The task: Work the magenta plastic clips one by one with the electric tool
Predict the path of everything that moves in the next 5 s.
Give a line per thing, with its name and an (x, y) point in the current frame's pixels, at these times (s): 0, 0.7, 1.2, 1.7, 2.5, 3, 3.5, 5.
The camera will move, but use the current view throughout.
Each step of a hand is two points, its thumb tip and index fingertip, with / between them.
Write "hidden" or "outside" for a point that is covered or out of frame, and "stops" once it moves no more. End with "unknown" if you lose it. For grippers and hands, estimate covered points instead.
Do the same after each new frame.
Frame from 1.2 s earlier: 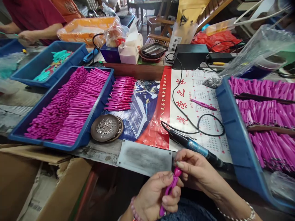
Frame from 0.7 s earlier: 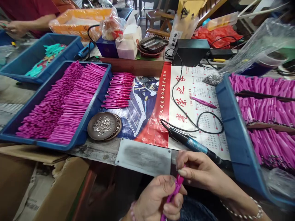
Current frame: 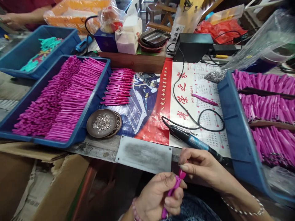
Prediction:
magenta plastic clip: (173, 191) (173, 195) (171, 190) (171, 191) (167, 188) (165, 186) (161, 180) (159, 162)
left hand: (176, 177)/(183, 186) (177, 182)/(183, 191) (174, 177)/(180, 185) (173, 178)/(179, 188) (169, 170)/(176, 179) (167, 168)/(172, 174) (162, 162)/(167, 167) (158, 166)/(160, 167)
right hand: (182, 167)/(185, 168) (180, 174)/(185, 176) (179, 167)/(181, 166) (180, 168)/(183, 169) (170, 162)/(174, 170) (166, 159)/(171, 165) (162, 153)/(167, 160) (161, 155)/(159, 157)

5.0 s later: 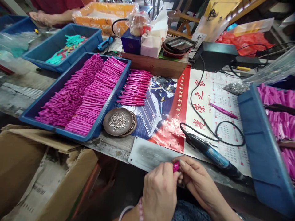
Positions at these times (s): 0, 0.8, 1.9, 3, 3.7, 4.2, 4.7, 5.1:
magenta plastic clip: (176, 168) (162, 178) (162, 175) (166, 177) (167, 176) (169, 178) (171, 181) (172, 181)
left hand: (174, 172)/(176, 174) (163, 160)/(170, 167) (163, 159)/(169, 167) (167, 159)/(171, 167) (169, 162)/(171, 169) (173, 167)/(172, 171) (173, 166)/(176, 172) (175, 168)/(178, 166)
right hand: (180, 162)/(175, 164) (180, 144)/(180, 147) (190, 152)/(187, 151) (176, 166)/(174, 166) (179, 168)/(179, 171) (177, 168)/(176, 159) (179, 169)/(170, 163) (173, 174)/(170, 168)

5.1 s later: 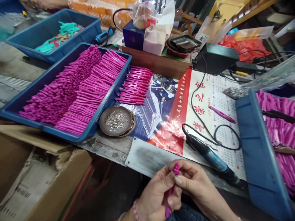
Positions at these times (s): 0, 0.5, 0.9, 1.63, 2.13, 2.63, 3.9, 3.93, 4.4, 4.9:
magenta plastic clip: (172, 187) (175, 193) (177, 193) (163, 183) (167, 184) (170, 183) (168, 183) (168, 183) (158, 173) (156, 170)
blue and black electric screwdriver: (213, 158) (213, 158) (213, 158) (213, 158) (213, 158) (213, 158) hidden hidden (253, 152) (224, 141)
left hand: (175, 173)/(179, 170) (181, 184)/(184, 179) (183, 184)/(186, 179) (163, 164)/(167, 172) (167, 166)/(170, 175) (173, 168)/(173, 176) (174, 169)/(172, 173) (174, 168)/(172, 172) (161, 161)/(160, 168) (160, 159)/(158, 164)
right hand: (174, 180)/(170, 173) (179, 191)/(173, 179) (179, 185)/(176, 183) (175, 154)/(177, 158) (174, 172)/(179, 177) (181, 179)/(178, 181) unknown

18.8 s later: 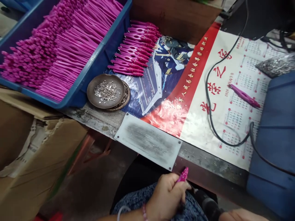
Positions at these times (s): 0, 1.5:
left hand: (187, 183)/(185, 196) (190, 183)/(191, 191)

